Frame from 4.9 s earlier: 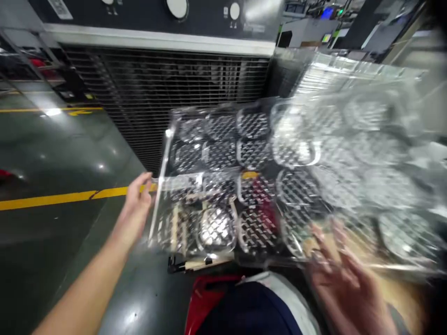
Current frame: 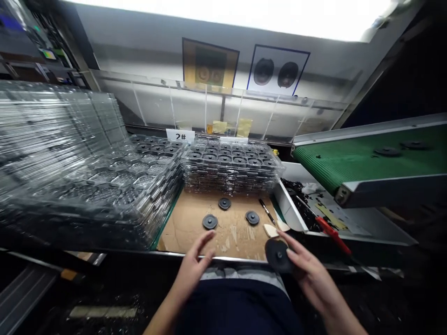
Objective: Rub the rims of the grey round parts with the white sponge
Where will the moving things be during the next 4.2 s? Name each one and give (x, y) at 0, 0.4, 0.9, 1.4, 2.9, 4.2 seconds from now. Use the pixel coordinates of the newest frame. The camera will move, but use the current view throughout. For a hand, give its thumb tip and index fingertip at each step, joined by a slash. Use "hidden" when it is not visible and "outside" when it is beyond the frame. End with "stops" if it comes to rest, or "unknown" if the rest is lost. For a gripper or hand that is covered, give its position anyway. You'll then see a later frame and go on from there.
white wedge sponge: (271, 230) (271, 230) (270, 230) (253, 222) (218, 227) (230, 228)
grey round part: (279, 255) (241, 269) (231, 225) (228, 219) (231, 242) (230, 232)
left hand: (211, 249)/(211, 233) (245, 292)/(235, 248) (223, 220)/(227, 218) (225, 217)/(226, 216) (227, 232)/(231, 228) (228, 228)/(230, 223)
right hand: (287, 246)/(279, 229) (246, 265)/(235, 246) (270, 229)/(273, 225) (252, 222)/(249, 214) (237, 222)/(227, 218) (245, 228)/(233, 222)

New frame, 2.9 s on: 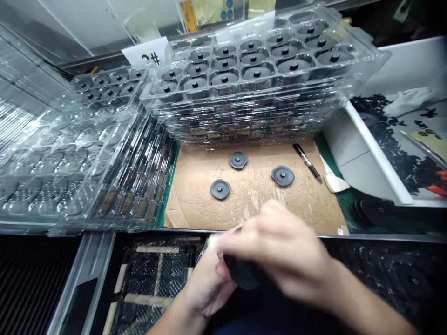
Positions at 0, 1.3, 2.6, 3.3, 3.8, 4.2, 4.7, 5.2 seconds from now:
white wedge sponge: (215, 242) (243, 233) (215, 234) (246, 223) (212, 233) (251, 219) (225, 222) (228, 251)
grey round part: (243, 270) (241, 246) (242, 248) (237, 241) (238, 247) (229, 232) (236, 247) (236, 261)
left hand: (232, 259)/(246, 224) (234, 245)/(242, 214) (225, 245)/(250, 222) (225, 245)/(244, 219) (227, 246)/(246, 214) (213, 243)/(231, 211) (229, 244)/(234, 213) (229, 259)/(244, 224)
right hand: (254, 241)/(230, 230) (274, 242)/(246, 231) (258, 238)/(230, 233) (259, 230)/(234, 217) (253, 245)/(224, 240) (263, 228)/(251, 218) (236, 242)/(220, 223) (249, 264)/(218, 264)

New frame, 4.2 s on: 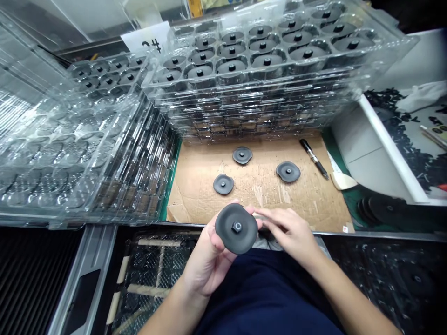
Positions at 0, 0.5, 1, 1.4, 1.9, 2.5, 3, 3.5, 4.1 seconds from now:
white wedge sponge: (256, 215) (232, 218) (237, 248) (266, 191) (266, 202) stops
grey round part: (237, 228) (243, 243) (245, 259) (238, 249) (225, 224) (235, 243) (212, 268) (176, 246) hidden
grey round part: (223, 184) (223, 184) (223, 184) (223, 184) (223, 184) (223, 184) (223, 184) (223, 184) (225, 193)
left hand: (220, 240)/(238, 207) (238, 240)/(240, 209) (239, 257)/(252, 220) (237, 254)/(247, 218) (222, 240)/(213, 196) (252, 272)/(216, 208) (202, 268)/(206, 271) (173, 248)/(171, 247) (179, 249)/(185, 243)
right hand: (268, 224)/(256, 214) (246, 239)/(229, 219) (263, 263)/(229, 262) (274, 197)/(263, 184) (270, 225)/(258, 216) (252, 262)/(240, 244) (237, 238)/(235, 231) (239, 228)/(240, 225) (218, 201)/(213, 177)

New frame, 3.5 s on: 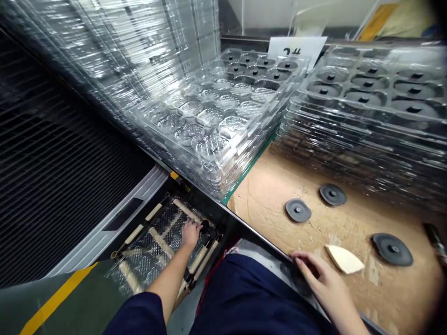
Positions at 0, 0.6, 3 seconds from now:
white wedge sponge: (345, 260) (345, 260) (392, 261)
grey round part: (298, 210) (300, 219) hidden
left hand: (202, 225)/(200, 223) (223, 234)/(226, 233) unknown
right hand: (296, 261)/(291, 258) (291, 222)/(302, 197) outside/(398, 259)

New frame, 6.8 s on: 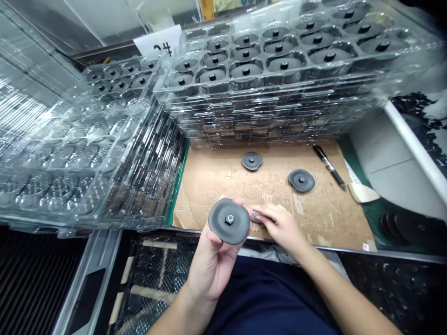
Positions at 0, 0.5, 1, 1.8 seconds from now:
white wedge sponge: (257, 218) (225, 221) (236, 244) (257, 208)
grey round part: (229, 221) (232, 244) (234, 246) (236, 247)
left hand: (214, 229)/(220, 199) (230, 240)/(234, 215) unknown
right hand: (264, 211)/(251, 204) (240, 246)/(222, 228) (263, 259)/(231, 248) (274, 220)/(268, 204)

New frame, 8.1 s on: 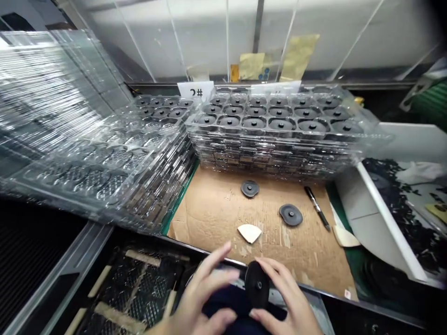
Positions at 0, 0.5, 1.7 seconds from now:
white wedge sponge: (249, 233) (249, 233) (214, 230)
grey round part: (258, 285) (243, 247) (226, 237)
right hand: (255, 302)/(260, 260) (239, 271)/(245, 231) (232, 254)/(221, 231)

